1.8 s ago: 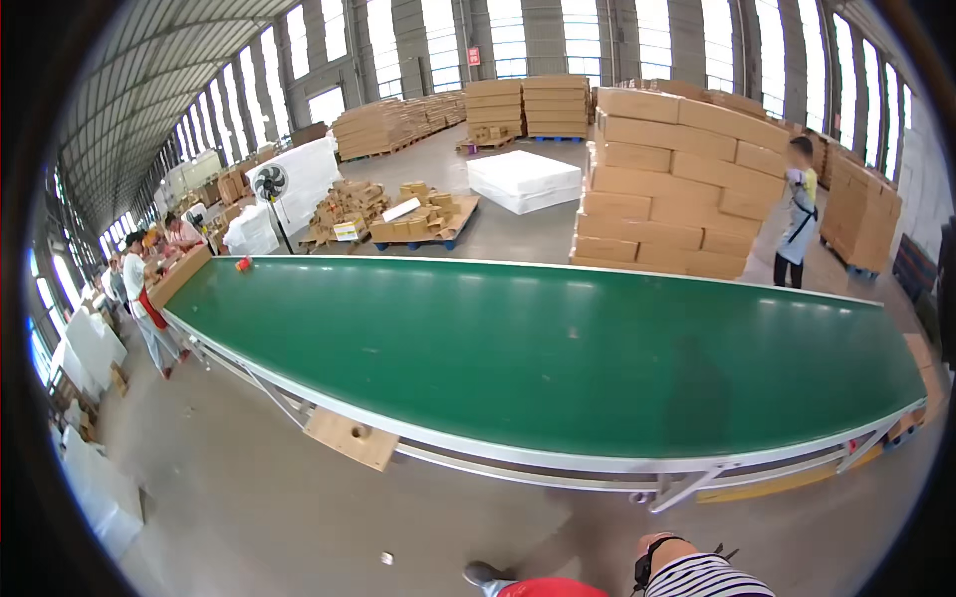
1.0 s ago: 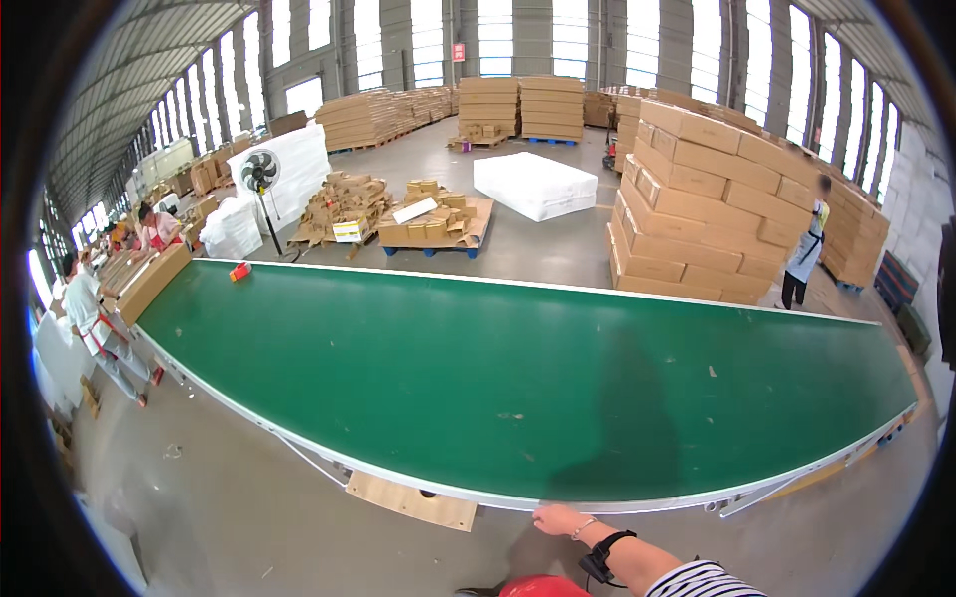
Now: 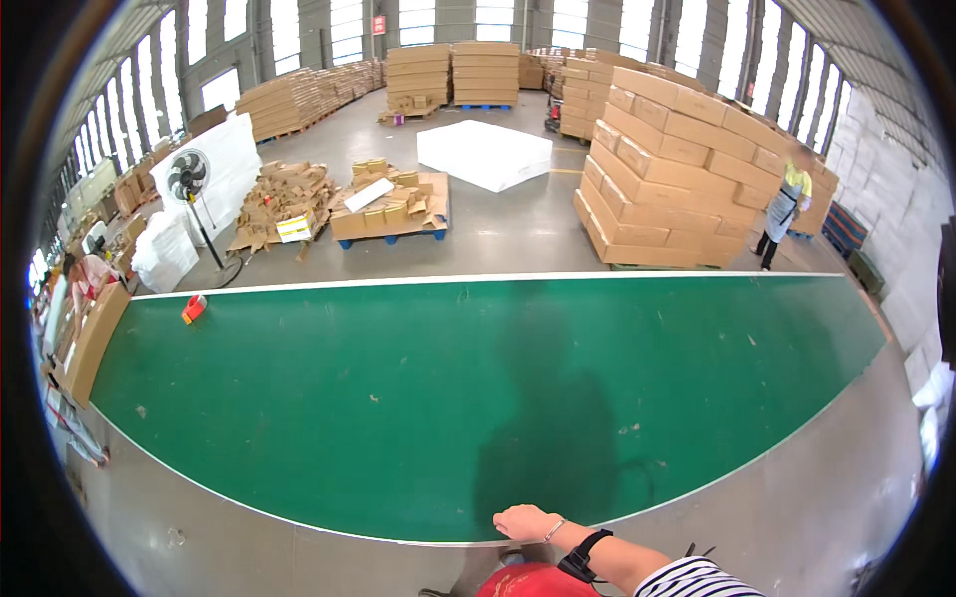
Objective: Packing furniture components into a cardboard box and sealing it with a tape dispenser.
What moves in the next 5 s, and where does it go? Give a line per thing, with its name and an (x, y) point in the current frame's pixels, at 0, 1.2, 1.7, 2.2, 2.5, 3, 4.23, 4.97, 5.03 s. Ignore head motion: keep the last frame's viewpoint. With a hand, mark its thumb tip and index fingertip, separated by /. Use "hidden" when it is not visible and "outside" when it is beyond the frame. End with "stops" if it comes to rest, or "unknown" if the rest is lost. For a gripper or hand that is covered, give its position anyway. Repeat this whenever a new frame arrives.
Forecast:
left hand: outside outside outside outside (392, 592)/outside outside outside outside outside
right hand: (498, 527)/(503, 526) (546, 584)/(550, 589) (556, 572)/(560, 576) (596, 586)/(597, 589) outside outside outside outside outside

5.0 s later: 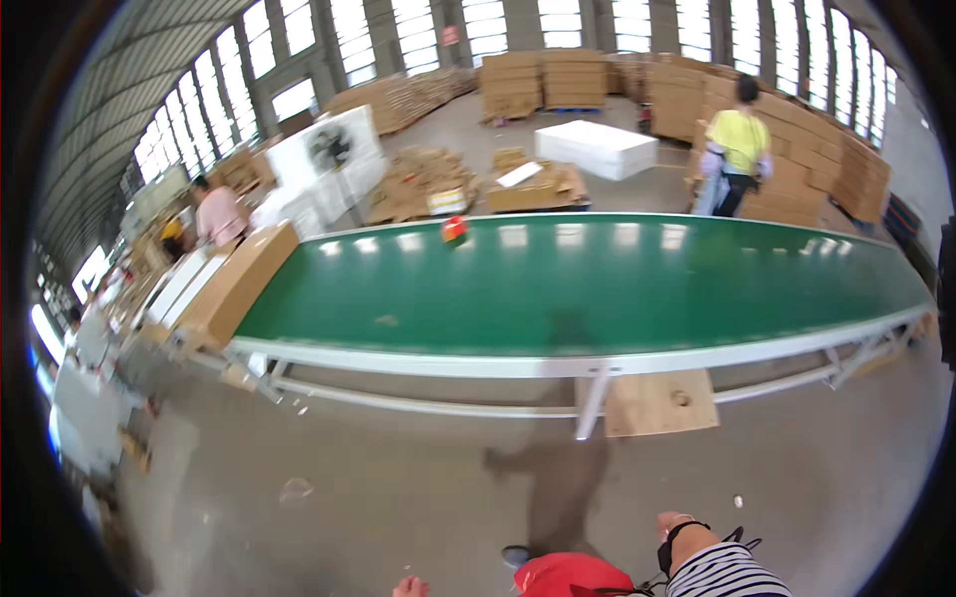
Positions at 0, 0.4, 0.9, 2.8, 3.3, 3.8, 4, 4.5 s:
long brown printed cardboard box: (239, 284) (239, 284) (239, 284) (256, 274) (254, 279) (263, 283) stops
left hand: (422, 580)/(425, 585) outside (265, 533)/(269, 538) (215, 305)/(217, 316) stops
right hand: (658, 531)/(659, 529) (428, 465)/(433, 463) (400, 471)/(411, 466) (238, 318)/(248, 306) (236, 319)/(246, 307) (254, 341)/(268, 336) (274, 382)/(276, 391) (292, 426)/(298, 433)

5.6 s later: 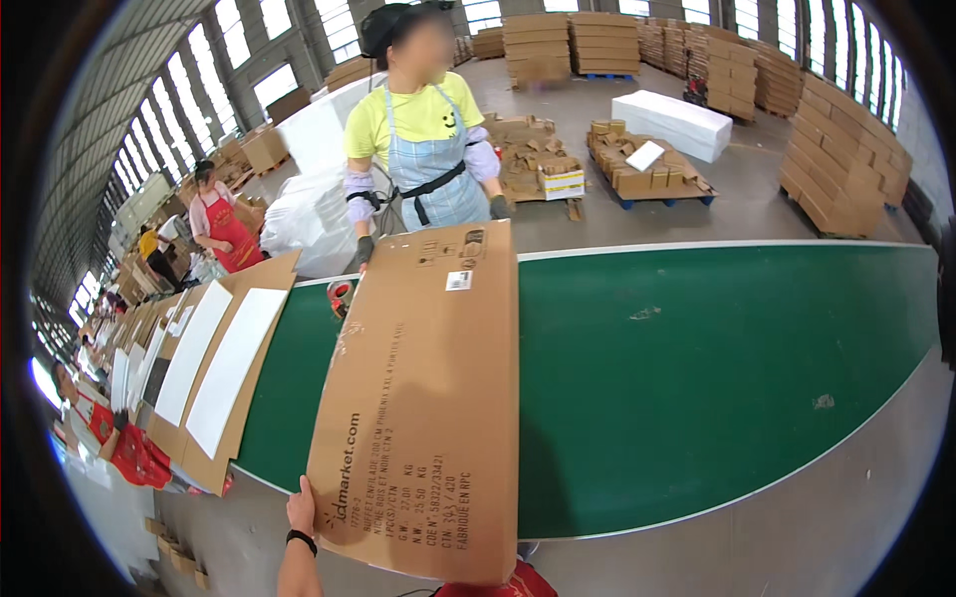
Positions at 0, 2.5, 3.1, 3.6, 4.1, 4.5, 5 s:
long brown printed cardboard box: (426, 396) (828, 310) (881, 289) (899, 282) (913, 270) (922, 268) (931, 272)
left hand: (302, 477)/(307, 497) (841, 377)/(828, 389) (900, 339)/(895, 349) (918, 324)/(913, 331) (928, 297)/(925, 301) (936, 287)/(934, 290) (943, 281)/(940, 285)

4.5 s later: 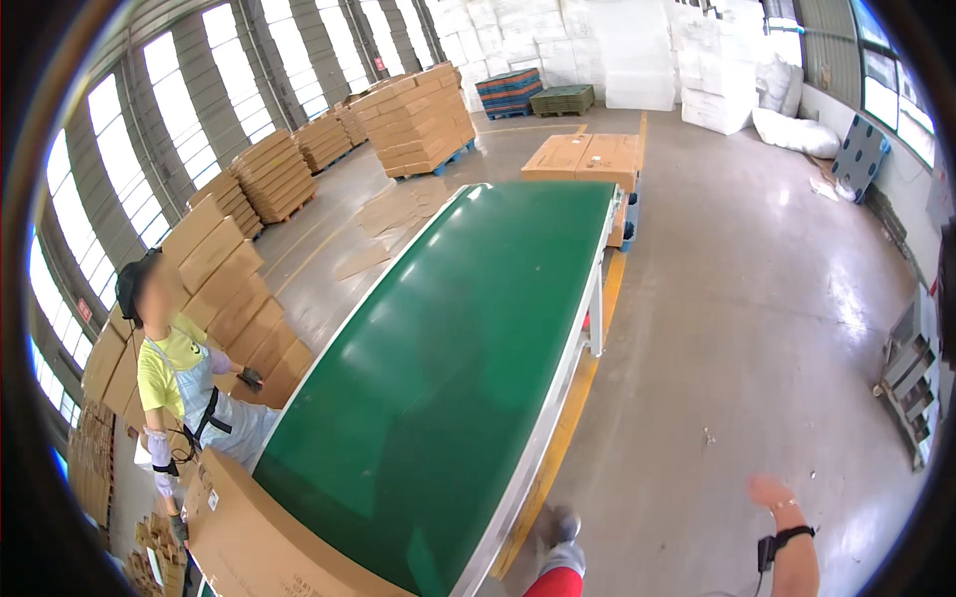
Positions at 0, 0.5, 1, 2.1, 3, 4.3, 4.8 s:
long brown printed cardboard box: (261, 545) (334, 449) (405, 350) (515, 212) (564, 200) stops
left hand: outside (327, 501)/(329, 523) (430, 382)/(430, 415) (578, 191)/(592, 207) (609, 172)/(609, 180) (588, 205)/(566, 205) (592, 213)/(569, 210)
right hand: (747, 489)/(749, 489) (751, 395)/(752, 398) (763, 281)/(765, 286) (589, 188)/(591, 196) (638, 179)/(641, 186) (645, 185)/(646, 189) (637, 175)/(639, 180)

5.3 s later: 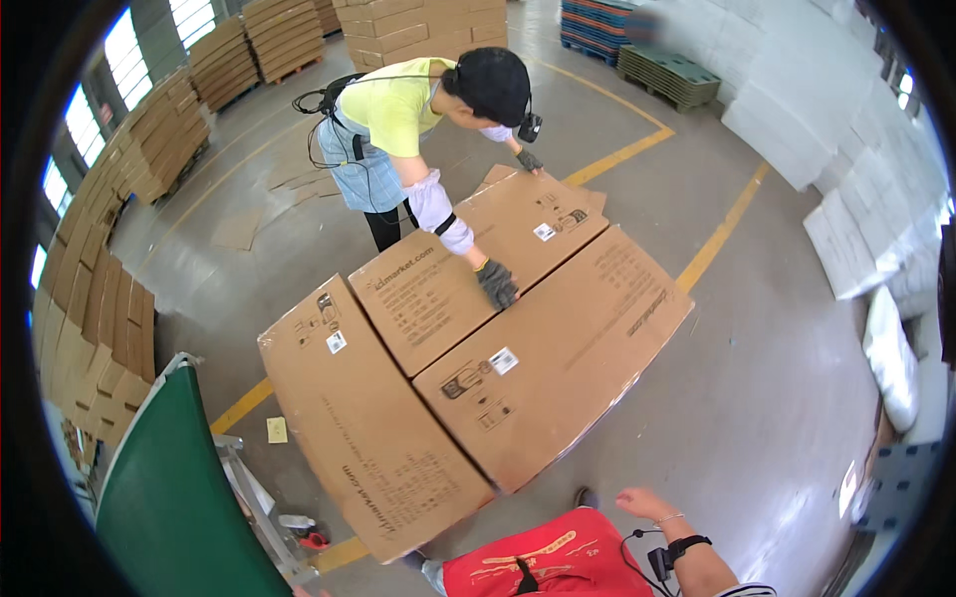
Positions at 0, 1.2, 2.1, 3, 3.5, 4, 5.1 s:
left hand: (331, 588)/(305, 584) (580, 523)/(586, 527) (590, 484)/(592, 486) (691, 531)/(693, 533) outside/(636, 594) outside outside
right hand: (619, 498)/(621, 493) (685, 351)/(684, 353) (687, 337)/(685, 337) (659, 308)/(659, 308) (627, 436)/(625, 431) (505, 478)/(508, 471) (501, 520)/(506, 519)

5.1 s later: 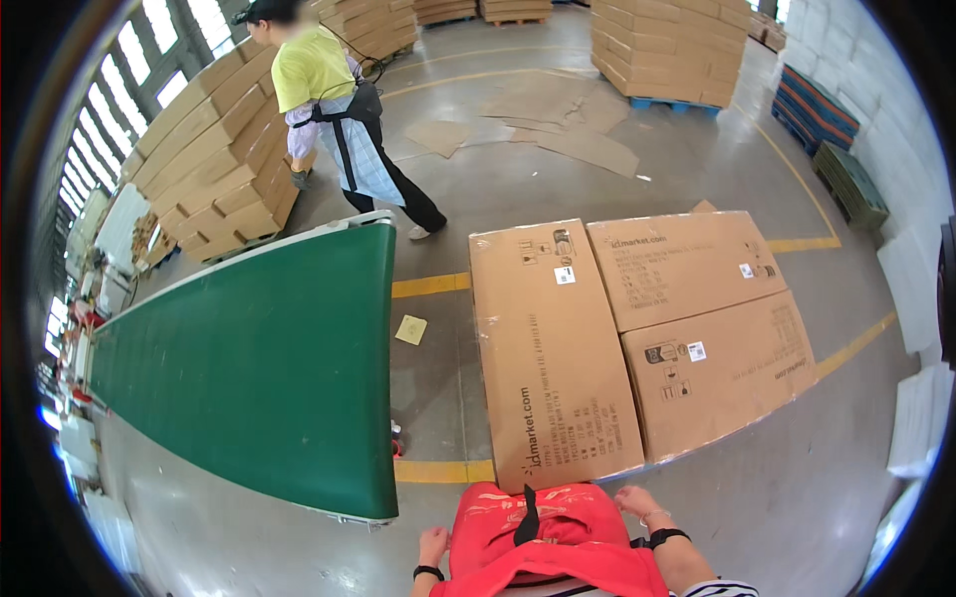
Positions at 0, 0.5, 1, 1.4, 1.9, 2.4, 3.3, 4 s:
left hand: (447, 532)/(451, 534) outside outside outside (266, 590)/(271, 593) (170, 516)/(175, 517) (125, 482)/(129, 483) (142, 490)/(145, 490)
right hand: (617, 498)/(617, 500) (504, 453)/(511, 452) (378, 503)/(387, 506) (285, 500)/(291, 506) (226, 485)/(232, 484) (182, 463)/(186, 463) (159, 445)/(162, 444) (116, 433)/(119, 433)

